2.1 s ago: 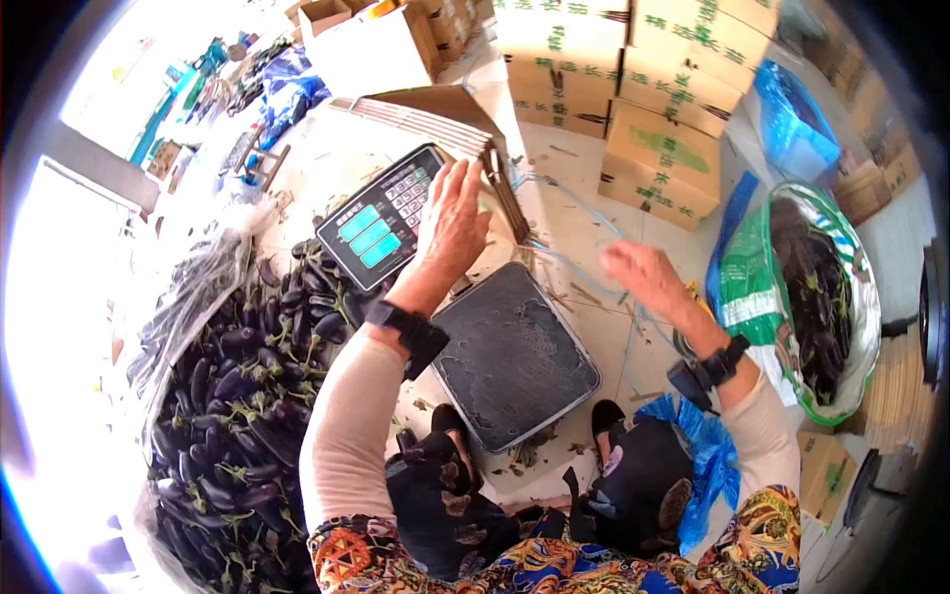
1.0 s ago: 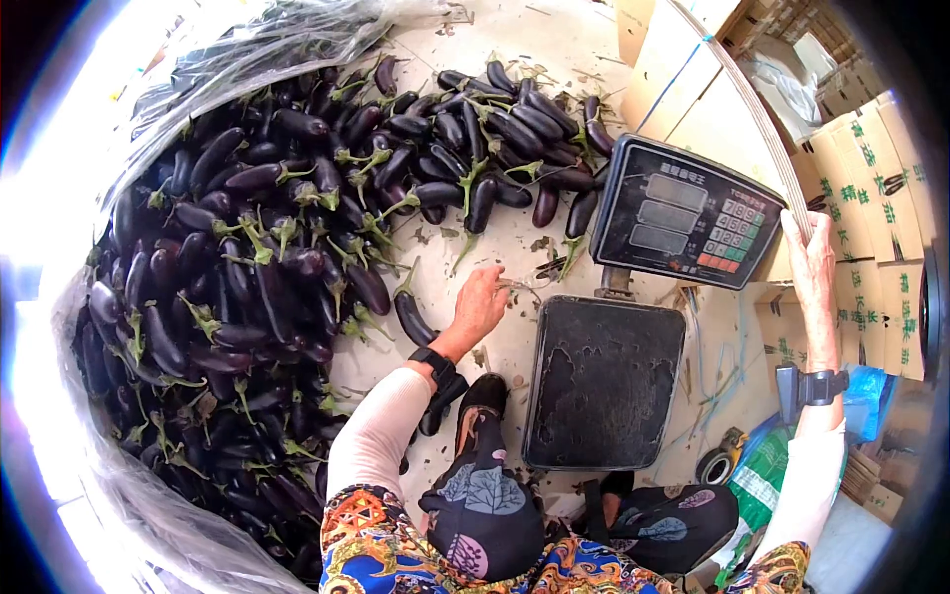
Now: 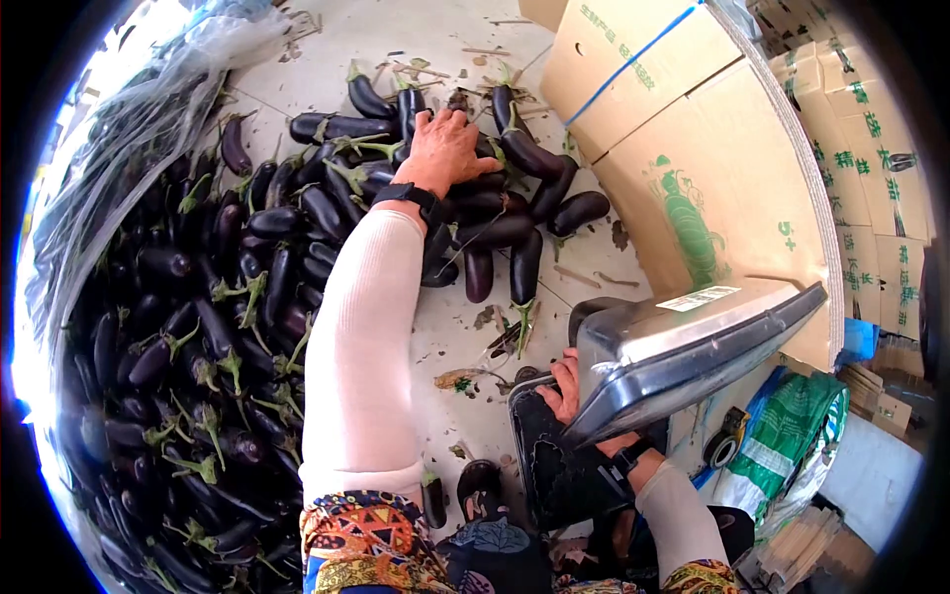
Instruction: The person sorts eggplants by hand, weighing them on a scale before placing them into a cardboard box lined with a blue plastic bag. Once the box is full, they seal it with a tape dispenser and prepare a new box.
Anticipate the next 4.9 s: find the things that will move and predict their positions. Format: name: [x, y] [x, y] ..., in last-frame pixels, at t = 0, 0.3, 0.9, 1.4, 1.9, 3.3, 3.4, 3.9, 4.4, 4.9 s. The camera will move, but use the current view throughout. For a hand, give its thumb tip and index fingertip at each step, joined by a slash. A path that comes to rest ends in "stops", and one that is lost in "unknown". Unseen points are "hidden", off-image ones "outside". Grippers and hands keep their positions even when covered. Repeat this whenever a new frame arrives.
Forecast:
plump reddish-purple eggplant: hidden hidden hidden hidden hidden hidden hidden hidden [269, 217] [292, 218]
stout dark eggplant: hidden hidden hidden hidden hidden hidden hidden [301, 183] [422, 352] [285, 177]
oval dark eggplant: [579, 211] [579, 211] [579, 211] [520, 273] [474, 318] hidden hidden hidden hidden hidden
long dark eggplant: [552, 189] [552, 189] [564, 173] [498, 243] [440, 377] hidden hidden hidden hidden hidden
left hand: [496, 164]/[467, 140] [491, 237]/[465, 212] [582, 233]/[566, 184] [507, 296]/[516, 256] [483, 175]/[466, 138] [299, 173]/[280, 158] [293, 185]/[277, 179] [306, 208]/[285, 192] [399, 371]/[400, 332] [290, 189]/[276, 182]

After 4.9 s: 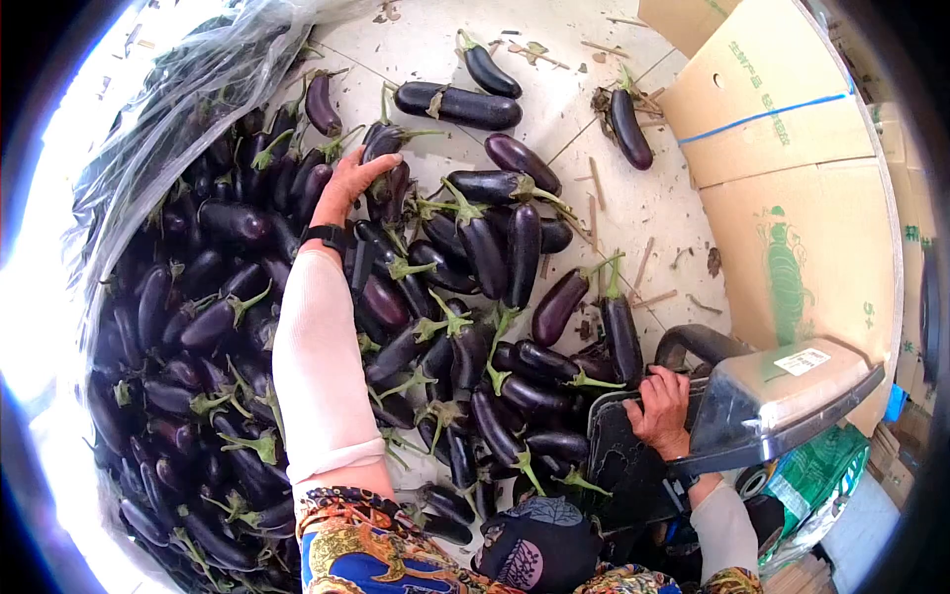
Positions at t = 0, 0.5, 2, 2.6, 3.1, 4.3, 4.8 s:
plump reddish-purple eggplant: [390, 190] [437, 242] [530, 394] [605, 455] [610, 480] outside [744, 552]
slim dark eggplant: [373, 143] [392, 243] [507, 423] [642, 470] [646, 495] outside [760, 563]
stout dark eggplant: [387, 146] [378, 292] [465, 390] [444, 284] [431, 215] outside [650, 495]
left hand: [396, 159]/[373, 148] [383, 327]/[386, 289] [516, 429]/[506, 378] [562, 437]/[580, 415] [469, 239]/[430, 223] outside/[719, 588] [636, 515]/[659, 476]
right hand: [625, 401]/[645, 390] [625, 402]/[644, 390] [578, 460]/[605, 398] [655, 451]/[619, 413] [665, 485]/[615, 440] outside/[719, 582] [765, 538]/[750, 518]

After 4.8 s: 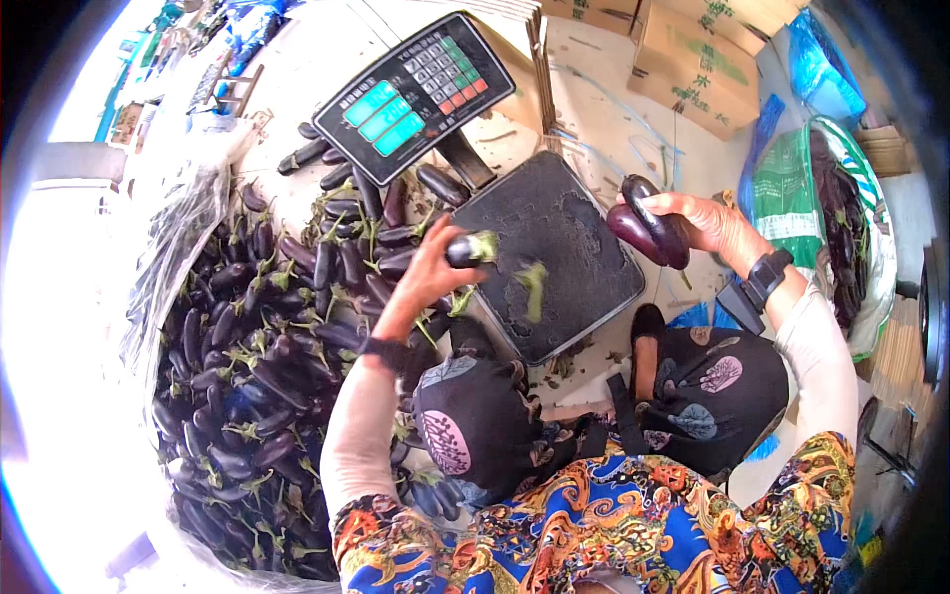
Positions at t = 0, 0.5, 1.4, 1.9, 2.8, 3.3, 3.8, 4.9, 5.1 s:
plump reddish-purple eggplant: [635, 232] [669, 272] [774, 306] hidden hidden hidden hidden hidden hidden
slim dark eggplant: [656, 217] [690, 264] [793, 287] hidden hidden hidden hidden hidden hidden
stout dark eggplant: [469, 249] [543, 265] [778, 293] hidden hidden hidden hidden hidden hidden
small dark eggplant with long stem: hidden hidden hidden hidden [393, 262] [401, 235] [478, 284] [487, 318] [470, 311]
glossy dark purple eggplant: hidden hidden hidden hidden hidden hidden [429, 256] [448, 264] [408, 283]
left hand: [476, 275]/[462, 230] [547, 286]/[541, 250] [790, 315]/[779, 282] [838, 279]/[821, 255] [380, 298]/[375, 287] [405, 240]/[392, 225] [409, 264]/[395, 241] [416, 277]/[411, 252] [383, 290]/[368, 281]
right hand: [648, 200]/[622, 208] [691, 242]/[664, 247] [803, 281]/[781, 262] [851, 314]/[839, 310] [499, 311]/[501, 296] [447, 274]/[448, 265] [468, 255]/[467, 255] [456, 299]/[456, 295] [441, 286]/[437, 280]

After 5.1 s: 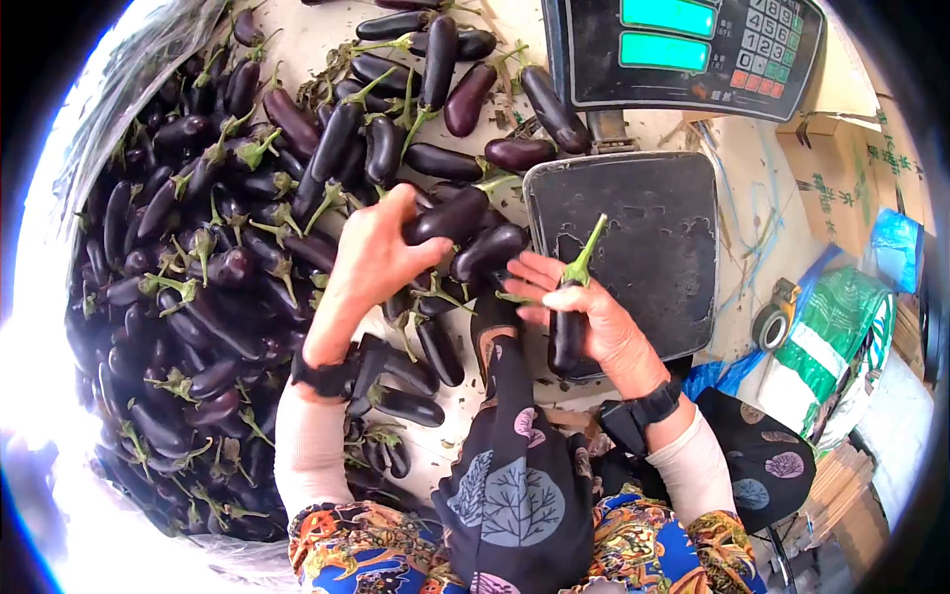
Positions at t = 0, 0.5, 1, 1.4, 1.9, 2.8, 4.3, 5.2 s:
small dark eggplant with long stem: [566, 330] [587, 301] [562, 282] [591, 266] [598, 249] [860, 419] hidden hidden
glossy dark purple eggplant: [448, 217] [558, 268] [421, 113] stops
fat purple eggplant: [490, 252] [493, 244] [449, 255] [569, 251] [573, 236] [856, 432] hidden hidden
short reddish-purple eggplant: [520, 151] [520, 151] [520, 151] [531, 153] [532, 222] hidden hidden hidden
pair of long purple eggplants: hidden hidden hidden hidden hidden hidden [480, 324] [551, 309]
left hand: [439, 246]/[415, 219] [481, 280]/[473, 248] [461, 272]/[447, 254] [515, 170]/[520, 131] [532, 256]/[515, 195] [529, 296]/[523, 283] [473, 366]/[460, 329] [465, 299]/[452, 265]
right hand: [557, 296]/[524, 256] [579, 250]/[559, 234] [541, 247]/[520, 209] [587, 257]/[551, 222] [596, 253]/[562, 212] [854, 431]/[872, 421] [490, 291]/[484, 300] [588, 296]/[527, 275]

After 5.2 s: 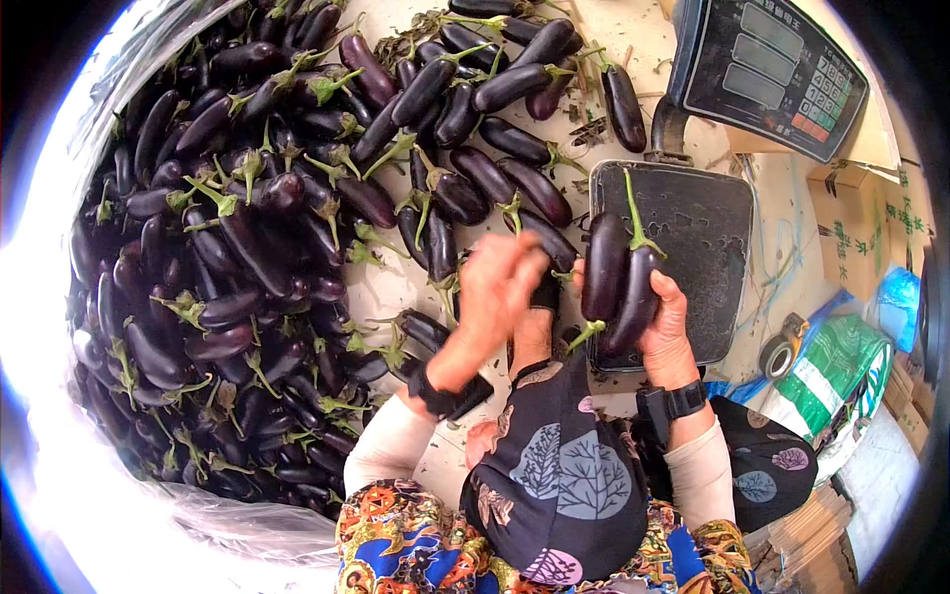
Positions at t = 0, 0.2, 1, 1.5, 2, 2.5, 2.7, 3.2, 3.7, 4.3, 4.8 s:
pair of long purple eggplants: [619, 282] [648, 287] [642, 282] [639, 286] [652, 280] [639, 283] [664, 272] [815, 350] [822, 431] hidden hidden
thick dark eggplant: [459, 196] [464, 197] [484, 257] [504, 243] [500, 273] [500, 273] [500, 273] hidden hidden hidden hidden
long reddish-purple eggplant: [484, 174] [484, 174] [484, 174] [484, 174] [465, 190] [462, 199] stops
dark eggplant: [457, 114] [457, 114] [457, 114] [457, 114] [457, 114] [464, 109] [479, 156] [740, 403] [821, 443] hidden hidden
left hand: [535, 262]/[530, 226] [448, 175]/[412, 166] [433, 214]/[450, 210] [495, 182]/[476, 185] [477, 219]/[450, 209] [472, 140]/[446, 122] [476, 187]/[457, 161] [778, 384]/[784, 337] [839, 440]/[832, 427] [863, 394]/[854, 372] [521, 245]/[520, 220]
right hand: [658, 274]/[598, 250] [690, 280]/[627, 251] [685, 267]/[617, 249] [679, 272]/[618, 254] [689, 262]/[636, 248] [670, 261]/[620, 251] [694, 248]/[639, 243] [852, 330]/[809, 288] [845, 423]/[841, 406] [795, 459]/[791, 451] [825, 392]/[816, 376]

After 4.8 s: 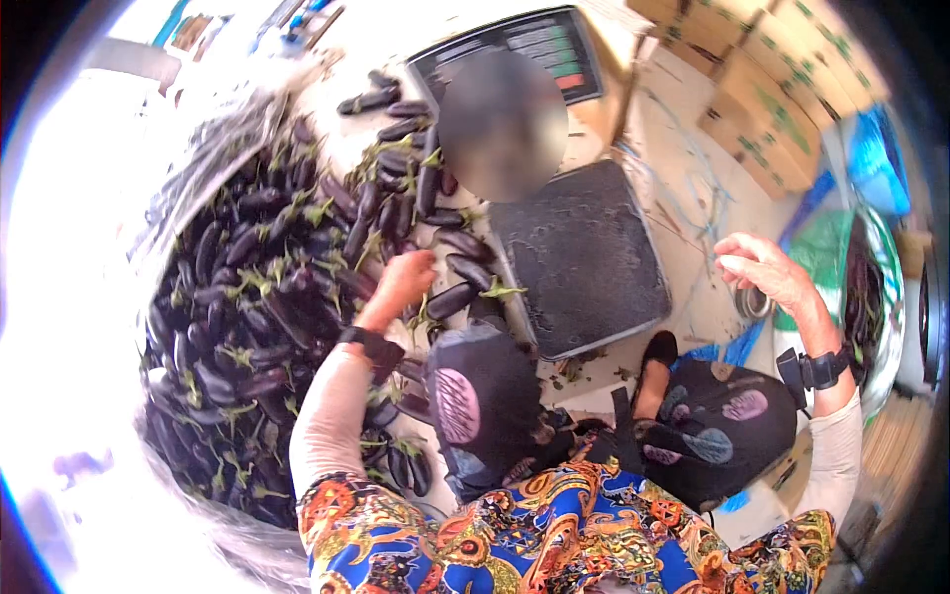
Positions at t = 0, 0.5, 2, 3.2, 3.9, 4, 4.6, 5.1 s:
large dark eggplant: hidden hidden [457, 251] [473, 282] [444, 269] [450, 273] [461, 271] [513, 247]
curved dark eggplant with long stem: hidden [365, 199] [358, 193] [456, 254] [415, 238] [401, 230] stops
short dark eggplant: hidden hidden [381, 215] [381, 215] [381, 215] [383, 215] [434, 243] [496, 224]
left hand: [434, 275]/[433, 260] [471, 257]/[472, 239] [359, 188]/[348, 187] [397, 241]/[395, 233] [373, 225]/[364, 222] [396, 222]/[376, 215] [436, 246]/[437, 228] [390, 216]/[376, 202]
right hand: [726, 259]/[719, 256] [496, 290]/[502, 278] [444, 237]/[452, 237] [459, 248]/[456, 256] [423, 221]/[426, 237] [428, 226]/[433, 239] [443, 226]/[447, 229] [503, 202]/[500, 212]

